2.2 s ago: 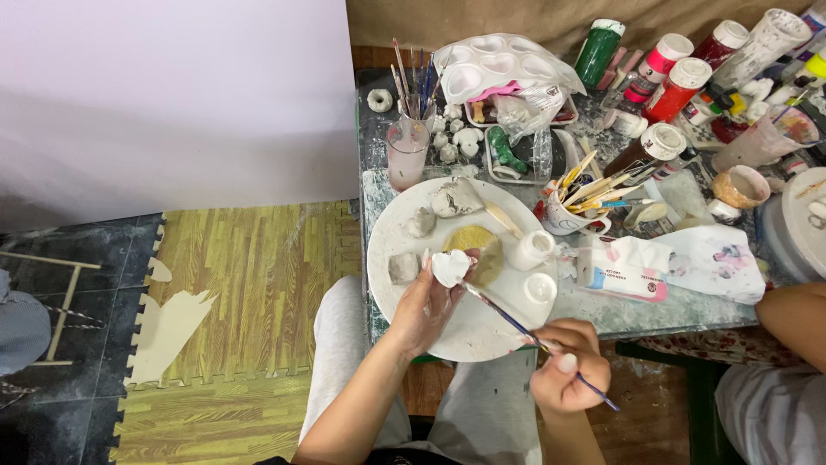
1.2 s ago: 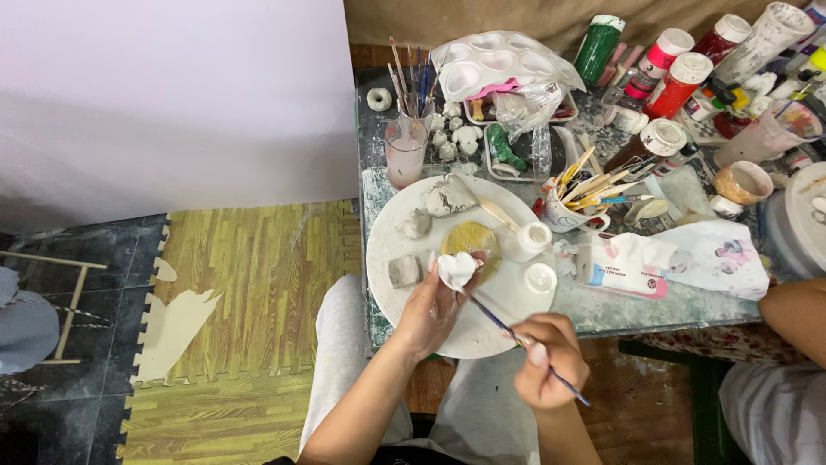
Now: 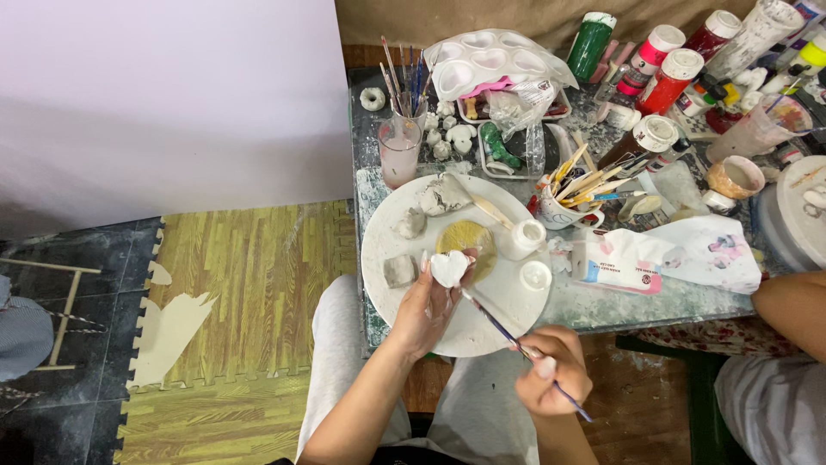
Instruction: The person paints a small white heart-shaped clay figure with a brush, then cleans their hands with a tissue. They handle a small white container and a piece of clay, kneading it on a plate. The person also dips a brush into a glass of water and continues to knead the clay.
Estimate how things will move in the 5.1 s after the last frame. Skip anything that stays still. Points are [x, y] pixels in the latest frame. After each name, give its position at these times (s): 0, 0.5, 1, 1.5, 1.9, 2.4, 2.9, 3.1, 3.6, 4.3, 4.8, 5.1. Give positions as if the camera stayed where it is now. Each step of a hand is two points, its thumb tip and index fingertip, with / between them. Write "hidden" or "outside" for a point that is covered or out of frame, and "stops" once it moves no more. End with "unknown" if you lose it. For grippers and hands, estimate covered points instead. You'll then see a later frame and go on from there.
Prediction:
blue-handled paintbrush: [525, 353] [542, 319] [542, 303] [559, 307] [540, 296] [566, 299] [540, 289] [559, 292] [531, 325] [523, 341] [500, 329] [526, 340]
right hand: [534, 348]/[535, 345] [578, 317]/[567, 324] [563, 293]/[558, 297] [584, 296]/[577, 302] [560, 284]/[560, 295] [593, 284]/[584, 292] [552, 279]/[550, 287] [568, 273]/[557, 281] [531, 331]/[539, 345] [522, 354]/[538, 360] [508, 348]/[523, 351] [529, 356]/[542, 356]

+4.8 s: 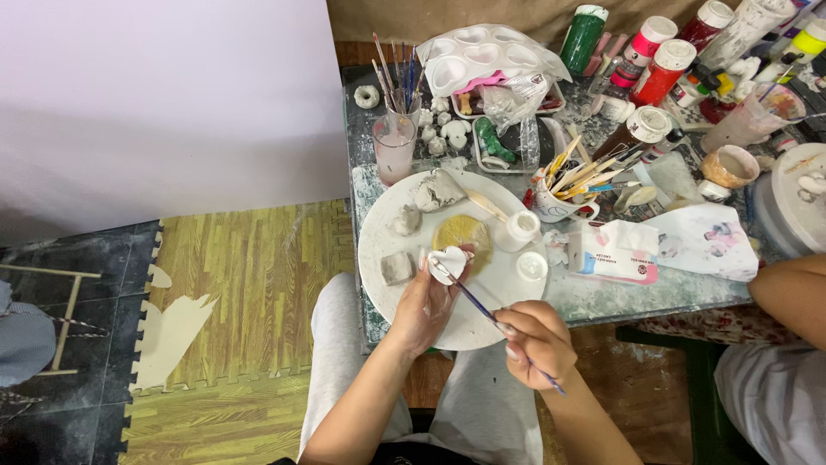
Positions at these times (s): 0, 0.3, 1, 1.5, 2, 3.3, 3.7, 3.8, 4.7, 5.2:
blue-handled paintbrush: [498, 324] [523, 334] [533, 346] [527, 314] [526, 334] [541, 345] [550, 329] [540, 327] [547, 309] [514, 295]
left hand: [423, 260]/[461, 247] [422, 260]/[460, 248] [423, 258]/[460, 248] [419, 258]/[457, 246] [419, 256]/[458, 247] [425, 257]/[468, 249] [425, 257]/[466, 249] [424, 259]/[468, 250] [420, 269]/[454, 247] [420, 276]/[448, 249]
right hand: [506, 343]/[522, 345] [527, 350]/[540, 350] [543, 345]/[548, 344] [540, 330]/[542, 326] [532, 339]/[538, 339] [571, 355]/[568, 353] [575, 338]/[574, 337] [558, 332]/[563, 335] [562, 337]/[562, 327] [520, 328]/[520, 309]

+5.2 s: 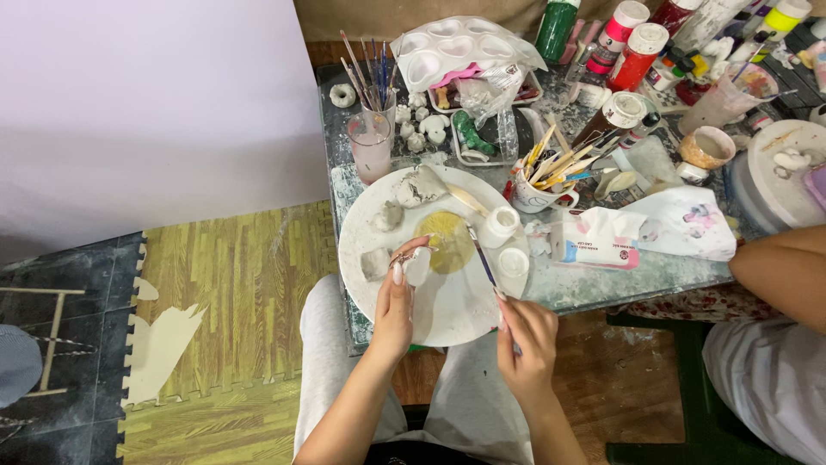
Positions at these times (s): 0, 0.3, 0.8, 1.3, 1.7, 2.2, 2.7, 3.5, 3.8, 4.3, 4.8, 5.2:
white clay heart keychain: [417, 265] [418, 267] [420, 268] [417, 264] [407, 263] [403, 263] [401, 262] [402, 260] [401, 258] [407, 265] [458, 281] [459, 285]
blue-handled paintbrush: [493, 284] [485, 267] [471, 248] [469, 157] [387, 55] [376, 92] [359, 122] [359, 122] [359, 122] hidden hidden hidden
bunch of thin paintbrushes: [369, 80] [369, 80] [369, 80] [369, 80] [369, 80] [369, 80] [364, 77] [392, 29] [379, 59] [360, 107] stops
left hand: [397, 271]/[426, 243] [396, 271]/[427, 247] [400, 271]/[427, 247] [399, 269]/[426, 245] [388, 269]/[417, 244] [384, 268]/[415, 243] [382, 268]/[414, 243] [384, 265]/[413, 243] [379, 263]/[412, 239] [406, 274]/[418, 247] [476, 309]/[455, 255] [472, 307]/[462, 256]
right hand: [502, 317]/[501, 298] [488, 300]/[482, 273] [474, 290]/[469, 260] [524, 211]/[515, 196] [414, 24]/[419, 37] [381, 64]/[418, 64] [365, 101]/[381, 82] [385, 1]/[398, 23] [369, 32]/[387, 49] [402, 85]/[427, 73] [435, 289]/[437, 261] [448, 290]/[444, 273]

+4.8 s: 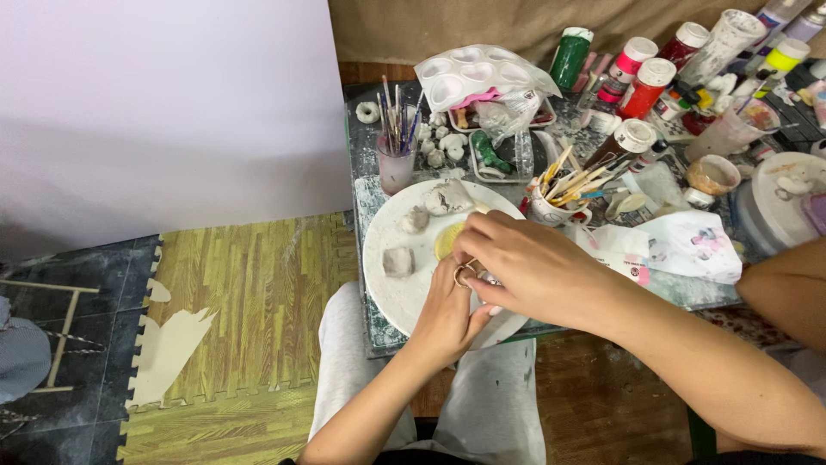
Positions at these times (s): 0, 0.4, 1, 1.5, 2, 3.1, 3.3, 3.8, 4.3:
white clay heart keychain: [485, 280] [486, 284] [488, 290] [482, 272] [475, 274] [493, 267] [499, 248] [515, 239] hidden
left hand: [500, 309]/[481, 258] [494, 309]/[486, 259] [493, 303]/[482, 260] [466, 280]/[487, 258] [453, 279]/[488, 256] [450, 252]/[459, 224] [493, 270]/[488, 230] [506, 248]/[501, 219] [517, 242]/[519, 227]
right hand: [467, 284]/[469, 260] [477, 287]/[474, 271] [475, 258]/[474, 245] [502, 245]/[495, 234] [512, 246]/[507, 235] [529, 244]/[521, 231] [523, 237]/[517, 224] [522, 232]/[523, 218] [522, 220]/[516, 205]

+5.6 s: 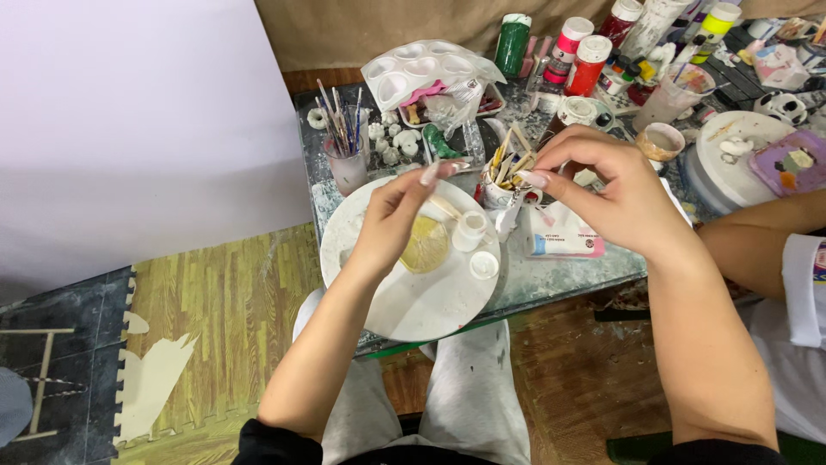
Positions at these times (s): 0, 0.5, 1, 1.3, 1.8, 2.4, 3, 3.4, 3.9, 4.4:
white clay heart keychain: [507, 220] [578, 225] [594, 218] [563, 218] [527, 220] [509, 208] [506, 196] stops
white tissue: [563, 217] [563, 217] [563, 217] hidden hidden hidden hidden hidden hidden [594, 210]
left hand: [431, 176]/[453, 168] [435, 179]/[459, 169] [471, 161]/[484, 154] [484, 155]/[496, 151] [482, 152]/[494, 152] [486, 159]/[496, 157] [483, 161]/[493, 154] [485, 162]/[493, 152] [482, 168]/[491, 152] [440, 209]/[443, 177]
right hand: [541, 182]/[536, 172] [607, 193]/[603, 183] [613, 197]/[609, 187] [579, 206]/[579, 200] [540, 209]/[538, 203] [520, 193]/[519, 188] [519, 180]/[523, 178] [517, 178]/[516, 174] [522, 181]/[521, 175] [585, 217]/[596, 198]

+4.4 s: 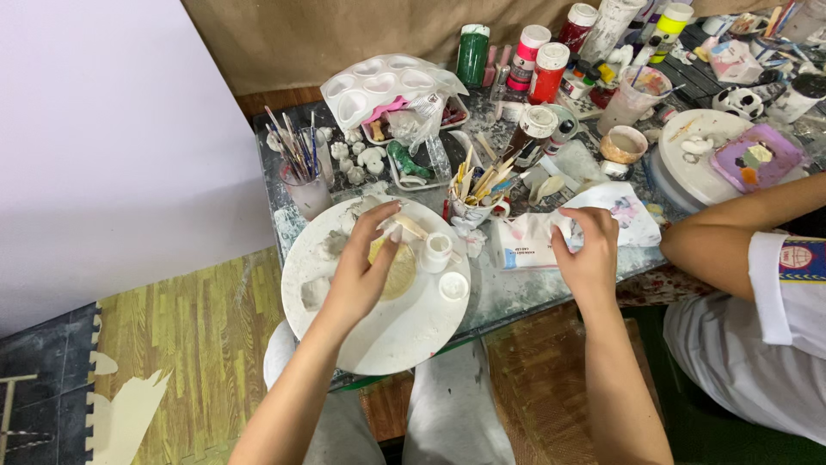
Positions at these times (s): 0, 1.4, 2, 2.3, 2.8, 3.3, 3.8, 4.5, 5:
white tissue: [559, 226] [536, 254] [415, 345] [404, 349] [365, 329] [340, 379] [327, 343] [323, 383] [330, 357]
left hand: [398, 237]/[399, 204] [539, 299]/[490, 239] [399, 334]/[414, 328] [396, 351]/[419, 344] [281, 349]/[370, 298] [230, 354]/[316, 273] [223, 364]/[297, 267] [216, 341]/[286, 257] [230, 330]/[294, 255]
right hand: [553, 231]/[562, 211] [582, 264]/[589, 269] [438, 355]/[421, 328] [425, 353]/[415, 342] [392, 346]/[380, 329] [367, 393]/[352, 385] [358, 349]/[345, 343] [350, 388]/[337, 384] [355, 361]/[343, 362]

